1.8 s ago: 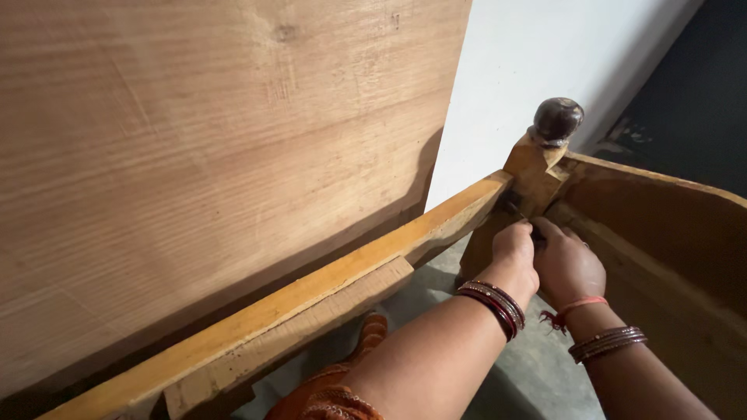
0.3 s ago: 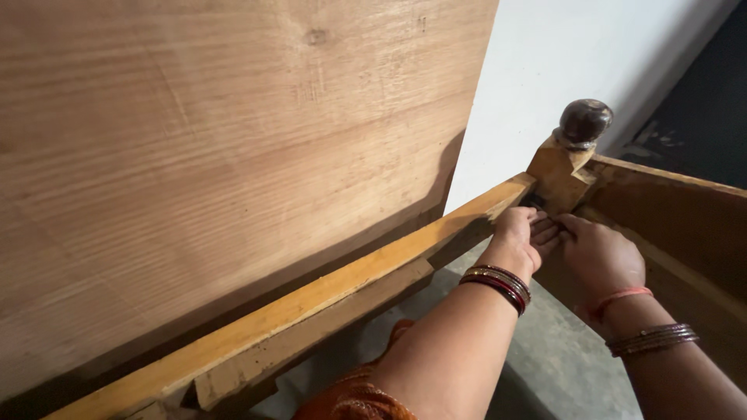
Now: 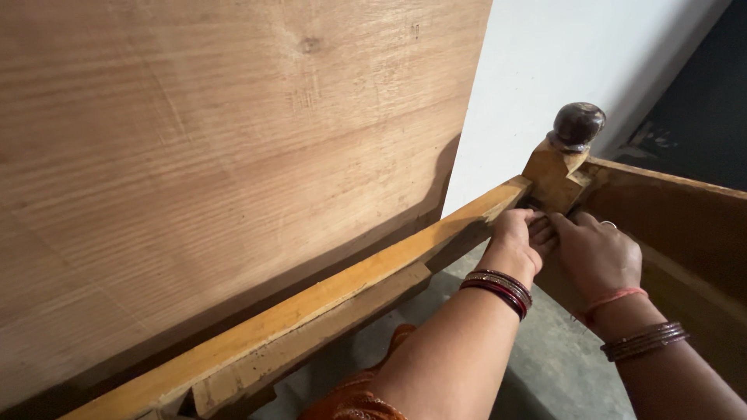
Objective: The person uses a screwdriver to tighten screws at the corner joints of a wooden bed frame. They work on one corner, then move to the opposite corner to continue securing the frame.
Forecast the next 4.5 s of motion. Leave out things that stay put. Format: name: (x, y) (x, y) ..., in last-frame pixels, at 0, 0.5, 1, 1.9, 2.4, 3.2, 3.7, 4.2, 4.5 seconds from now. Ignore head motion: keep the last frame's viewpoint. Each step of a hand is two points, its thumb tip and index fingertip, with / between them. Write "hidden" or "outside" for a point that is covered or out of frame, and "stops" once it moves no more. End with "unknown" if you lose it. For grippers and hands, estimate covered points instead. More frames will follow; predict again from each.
left hand: (529, 209)/(541, 211) (528, 209)/(535, 213) (528, 211)/(533, 214) (529, 214)/(530, 220) (528, 219)/(528, 221) (533, 221)/(531, 224) (532, 219)/(532, 221) (535, 219)/(541, 217) (535, 214)/(540, 214)
right hand: (563, 239)/(554, 216) (554, 239)/(550, 218) (548, 248)/(549, 228) (542, 239)/(539, 227) (549, 246)/(545, 229) (555, 246)/(552, 224) (553, 249)/(550, 220) (558, 247)/(554, 222) (561, 243)/(553, 223)

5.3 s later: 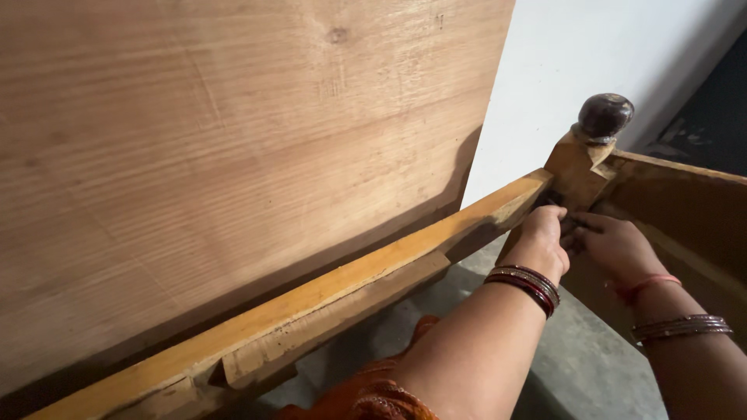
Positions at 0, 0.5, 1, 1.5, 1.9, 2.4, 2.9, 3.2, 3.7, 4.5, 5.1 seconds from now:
black-handled screwdriver: (571, 220) (568, 220) (563, 226) (565, 227) (566, 224) (562, 224) (554, 228) (566, 224) (571, 231) stops
left hand: (564, 206)/(555, 219) (560, 210)/(553, 218) (560, 207)/(565, 211) (560, 212)/(552, 223) (561, 208)/(554, 219) (559, 209)/(549, 219) (552, 228)/(552, 226) (557, 229)/(561, 222) (578, 222)/(568, 228) (579, 222)/(583, 226) (583, 215)/(584, 220)
right hand: (584, 234)/(576, 223) (582, 236)/(573, 219) (575, 242)/(572, 225) (570, 232)/(563, 224) (579, 238)/(570, 218) (564, 227)/(558, 220) (559, 252)/(559, 220) (569, 237)/(568, 221) (576, 241)/(573, 226) (573, 247)/(574, 235) (588, 241)/(585, 237)

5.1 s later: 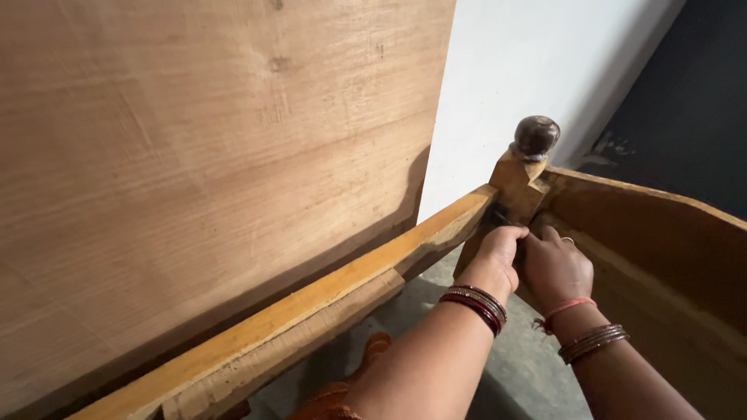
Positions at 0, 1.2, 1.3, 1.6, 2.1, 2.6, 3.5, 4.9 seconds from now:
left hand: (527, 225)/(530, 229) (520, 222)/(509, 231) (521, 221)/(523, 225) (523, 217)/(524, 223) (518, 217)/(512, 225) (516, 221)/(519, 227) (521, 220)/(520, 229) (527, 226)/(528, 227)
right hand: (532, 249)/(529, 245) (521, 245)/(516, 236) (521, 247)/(514, 233) (526, 248)/(523, 237) (512, 248)/(512, 239) (514, 250)/(514, 232) (517, 248)/(516, 235) (525, 246)/(522, 238)

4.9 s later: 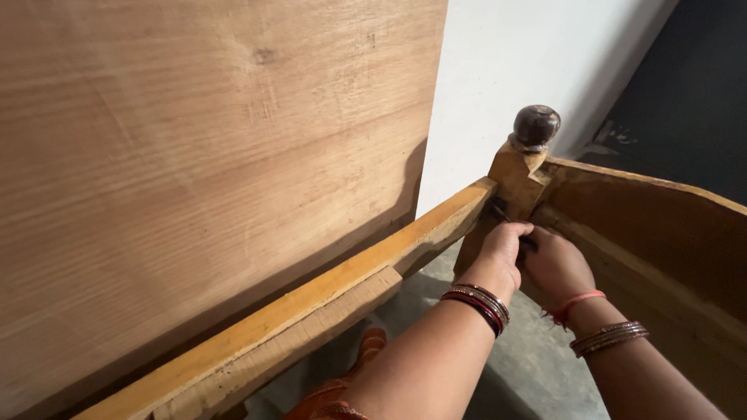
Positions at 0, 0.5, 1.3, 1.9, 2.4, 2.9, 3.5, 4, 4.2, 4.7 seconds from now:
left hand: (530, 224)/(531, 224) (512, 224)/(515, 220) (508, 221)/(509, 218) (506, 221)/(509, 214) (511, 216)/(512, 214) (511, 218)/(506, 226) (511, 218)/(506, 228) (505, 230)/(513, 224) (513, 227)/(517, 228) (510, 233)/(506, 221)
right hand: (528, 244)/(525, 235) (520, 244)/(516, 227) (518, 235)/(514, 223) (521, 240)/(516, 222) (523, 243)/(518, 225) (522, 235)/(520, 230) (518, 242)/(516, 233) (510, 256)/(522, 239) (509, 259)/(522, 236) (516, 258)/(516, 229)

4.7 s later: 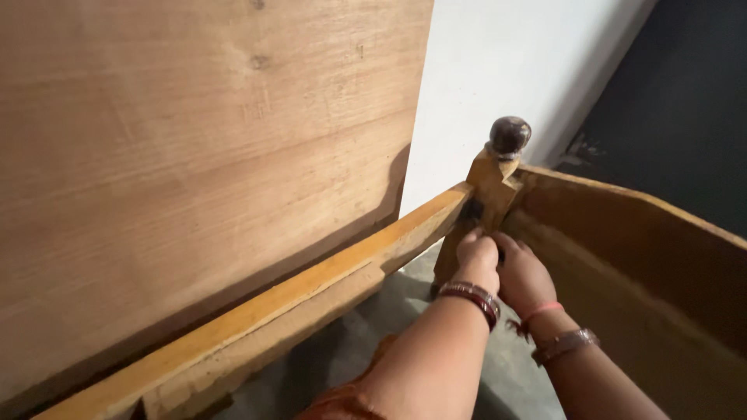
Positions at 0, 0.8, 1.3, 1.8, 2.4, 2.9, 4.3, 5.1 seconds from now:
black-handled screwdriver: (494, 243) (496, 244) (501, 242) (503, 242) (501, 240) (509, 240) (499, 235) (504, 231)
left hand: (487, 238)/(484, 226) (488, 239)/(488, 229) (497, 239)/(491, 230) (496, 233)/(500, 223) (493, 237)/(490, 229) (503, 239)/(497, 232) (487, 221)/(493, 221) (493, 213)/(495, 217)
right hand: (490, 259)/(491, 232) (493, 259)/(496, 234) (498, 260)/(500, 234) (499, 256)/(502, 235) (500, 257)/(499, 233) (511, 259)/(510, 233) (509, 247)/(501, 225) (506, 242)/(503, 229)

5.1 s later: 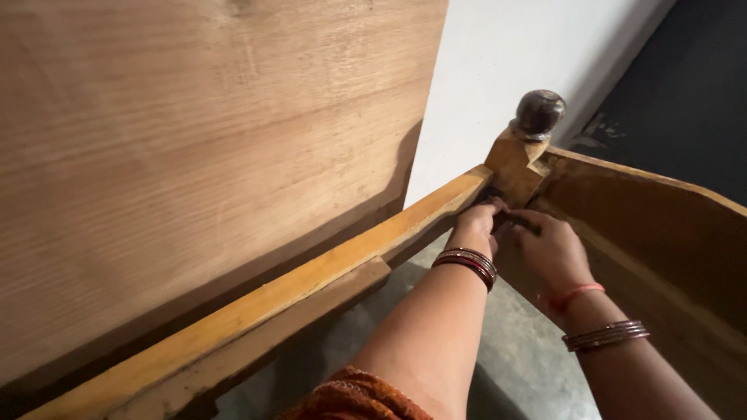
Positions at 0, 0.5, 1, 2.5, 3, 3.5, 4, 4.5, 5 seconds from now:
left hand: (500, 197)/(503, 201) (497, 205)/(502, 204) (499, 206)/(509, 202) (492, 209)/(499, 204) (488, 209)/(499, 205) (490, 207)/(506, 204) (489, 207)/(501, 203) (496, 214)/(501, 204) (507, 207)/(506, 204)
right hand: (518, 233)/(515, 217) (520, 230)/(512, 224) (503, 239)/(507, 216) (507, 251)/(510, 222) (508, 245)/(508, 221) (511, 242)/(510, 219) (512, 249)/(510, 218) (521, 238)/(519, 220) (520, 235)/(514, 210)

